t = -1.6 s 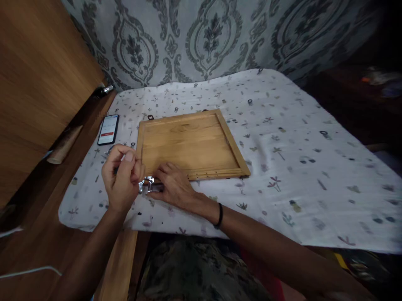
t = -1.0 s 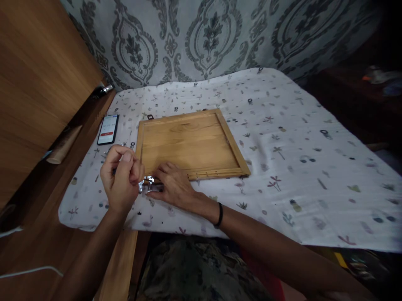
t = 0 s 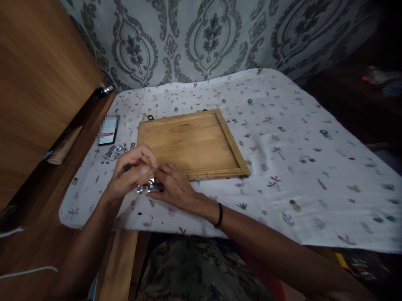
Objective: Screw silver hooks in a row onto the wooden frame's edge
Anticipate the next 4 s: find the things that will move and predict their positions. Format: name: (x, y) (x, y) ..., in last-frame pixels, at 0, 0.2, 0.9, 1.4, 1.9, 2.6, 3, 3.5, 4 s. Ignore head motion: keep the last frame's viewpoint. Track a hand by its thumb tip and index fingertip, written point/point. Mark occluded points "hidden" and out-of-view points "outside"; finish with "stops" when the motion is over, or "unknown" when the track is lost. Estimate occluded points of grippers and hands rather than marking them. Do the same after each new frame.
yellow and black screwdriver: (138, 169) (131, 166) (132, 168) (106, 172) (94, 177) (159, 170) (180, 162) (179, 163) (180, 159)
left hand: (152, 165)/(151, 168) (145, 156)/(145, 156) (145, 147)/(145, 159) (101, 145)/(105, 163) (94, 152)/(99, 167) (169, 179)/(168, 160) (120, 146)/(125, 146) (126, 160)/(129, 157) (125, 166)/(130, 166)
right hand: (144, 195)/(151, 179) (144, 196)/(152, 180) (144, 196)/(152, 180) (142, 199)/(152, 179) (144, 197)/(150, 179) (158, 174)/(154, 172) (171, 163)/(169, 165) (172, 164)/(170, 165) (171, 157)/(172, 168)

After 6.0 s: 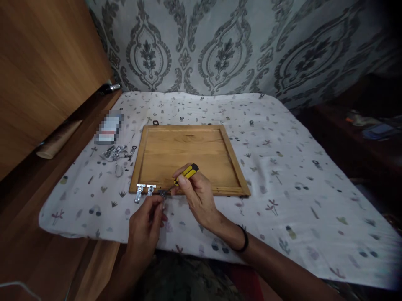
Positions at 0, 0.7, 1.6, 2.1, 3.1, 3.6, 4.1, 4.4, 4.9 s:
left hand: (161, 204)/(164, 203) (161, 208)/(164, 206) (161, 203)/(163, 196) (161, 201)/(163, 195) (159, 201)/(164, 194) (160, 202)/(165, 194) (160, 203)/(163, 195) (144, 199)/(147, 191) (120, 160)/(125, 159)
right hand: (177, 173)/(172, 183) (179, 177)/(174, 184) (181, 177)/(174, 179) (177, 177)/(172, 180) (179, 176)/(174, 179) (174, 175)/(171, 182) (171, 178)/(169, 184) stops

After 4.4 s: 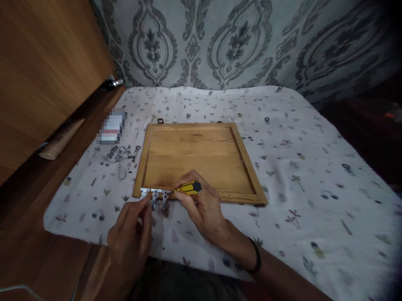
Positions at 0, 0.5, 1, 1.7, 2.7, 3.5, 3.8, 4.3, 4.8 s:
left hand: (148, 207)/(151, 198) (123, 162)/(128, 161) (133, 166)/(138, 169) (169, 192)/(169, 195) (171, 193)/(166, 195) (172, 193)/(163, 194) (169, 190)/(167, 192) (151, 209)/(152, 196) (150, 208)/(154, 197)

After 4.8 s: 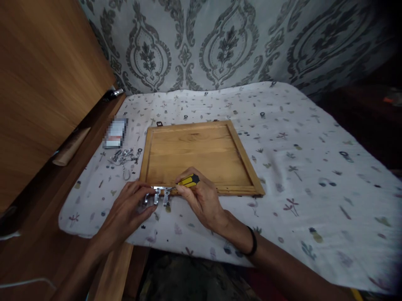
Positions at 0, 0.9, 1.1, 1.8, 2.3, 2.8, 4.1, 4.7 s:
left hand: (153, 203)/(157, 193) (170, 203)/(170, 188) (172, 204)/(170, 189) (131, 178)/(136, 177) (129, 165)/(135, 166) (129, 164)/(136, 166) (132, 168)/(135, 171) (133, 170)/(137, 170)

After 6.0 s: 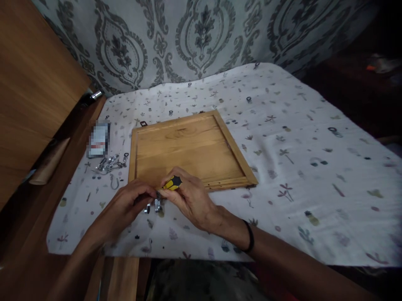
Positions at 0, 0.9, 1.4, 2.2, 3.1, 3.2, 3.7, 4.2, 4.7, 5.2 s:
yellow and black screwdriver: (169, 185) (169, 185) (168, 185) (168, 186) (169, 185) (170, 185) (169, 187) (174, 189) (177, 186) (177, 185)
left hand: (152, 196)/(156, 200) (156, 197)/(155, 200) (157, 195)/(152, 200) (158, 196)/(152, 201) (156, 209)/(152, 191) (157, 209)/(153, 191) (160, 210)/(149, 189) stops
right hand: (158, 189)/(160, 189) (157, 189)/(161, 191) (157, 189)/(160, 192) (158, 189)/(162, 192) (159, 189)/(163, 193) (159, 189)/(164, 193) (159, 187)/(161, 192) (165, 189)/(163, 194) (168, 186)/(173, 200) (169, 184)/(168, 190)

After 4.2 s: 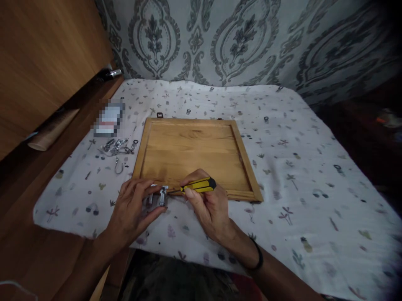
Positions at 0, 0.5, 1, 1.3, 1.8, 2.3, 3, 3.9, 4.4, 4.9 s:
yellow and black screwdriver: (192, 187) (198, 186) (200, 185) (186, 182) (182, 181) (178, 180) (167, 175) (169, 167) stops
right hand: (185, 186)/(177, 190) (189, 184)/(188, 199) (192, 182)/(186, 187) (175, 181)/(174, 184) (173, 182)/(172, 187) (167, 180)/(166, 184) (154, 181)/(166, 179) (155, 172)/(171, 170) (152, 174)/(165, 170) (157, 171)/(173, 169)

